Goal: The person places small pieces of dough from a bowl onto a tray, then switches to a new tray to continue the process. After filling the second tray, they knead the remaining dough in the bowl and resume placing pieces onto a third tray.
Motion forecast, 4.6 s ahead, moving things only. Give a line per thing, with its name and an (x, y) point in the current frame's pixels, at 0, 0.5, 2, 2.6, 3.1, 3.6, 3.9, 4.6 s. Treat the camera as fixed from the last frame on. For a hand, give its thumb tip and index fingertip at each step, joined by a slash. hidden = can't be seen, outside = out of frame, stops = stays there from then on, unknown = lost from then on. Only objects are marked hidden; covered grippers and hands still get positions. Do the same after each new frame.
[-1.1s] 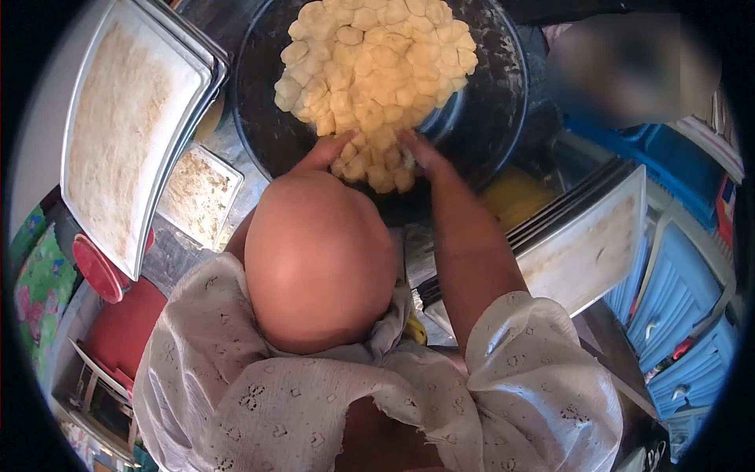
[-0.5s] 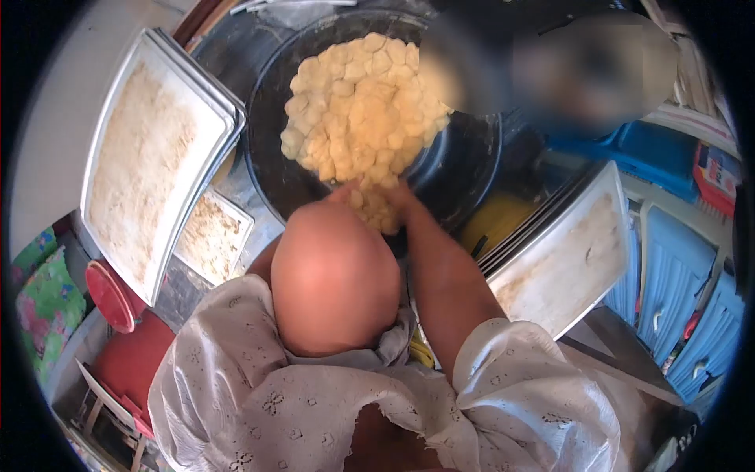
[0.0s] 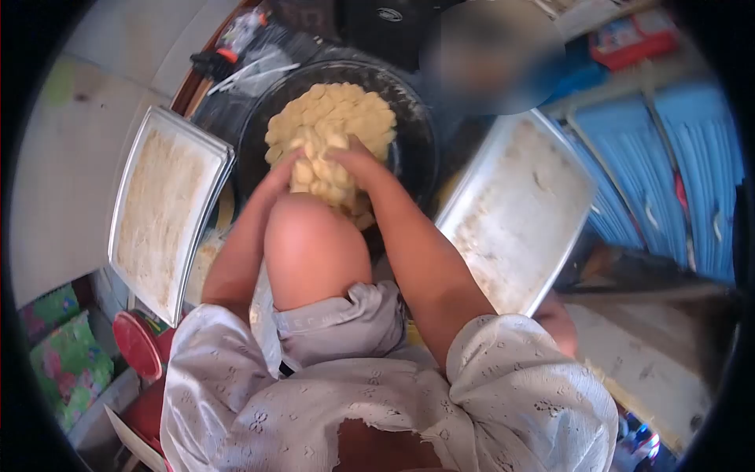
clump of dough pieces: (322, 169) (507, 202) (485, 240) stops
small dough piece: hidden hidden (541, 140) (549, 152) stops
small dough piece: hidden hidden (519, 211) (524, 214) (561, 174) (561, 170) (566, 173) (568, 175)
small dough piece: hidden hidden hidden hidden (539, 212) (541, 215) (579, 193) (580, 191)
small dough piece: hidden hidden hidden hidden (597, 249) (597, 249) (597, 249) (586, 224)
left hand: (308, 148)/(328, 154) (527, 198)/(519, 189) (519, 133)/(521, 123) (540, 149)/(550, 142) (540, 156)/(555, 147) (558, 177)/(571, 165) (553, 183)/(565, 169) (490, 189)/(490, 179)
right hand: (327, 155)/(339, 139) (546, 225)/(546, 192) (543, 151)/(547, 140) (536, 229)/(536, 209) (569, 182)/(569, 171) (544, 226)/(546, 207) (578, 193)/(585, 189) (547, 194)/(556, 187)

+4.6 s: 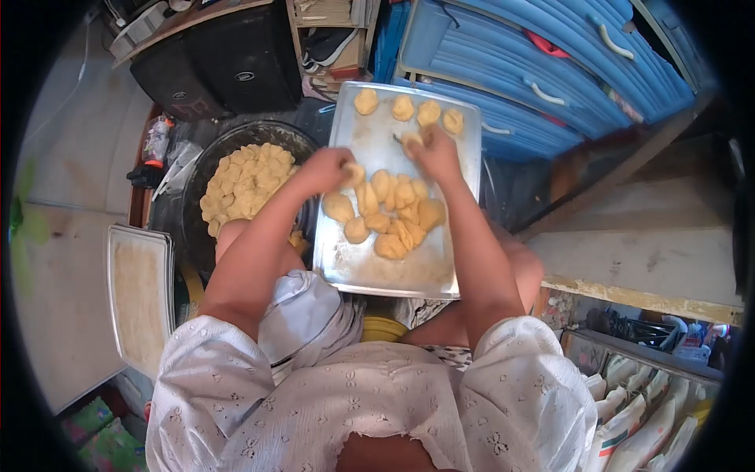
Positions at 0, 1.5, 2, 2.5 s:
small dough piece: (353, 175) (364, 137) stops
small dough piece: hidden (419, 191) (419, 191) (390, 186)
left hand: (352, 170)/(351, 162) (411, 153)/(419, 149) (429, 159)/(424, 143) (359, 188)/(361, 175)
right hand: (408, 144)/(420, 132) (458, 155)/(462, 145) (450, 161)/(452, 154) (390, 185)/(393, 172)

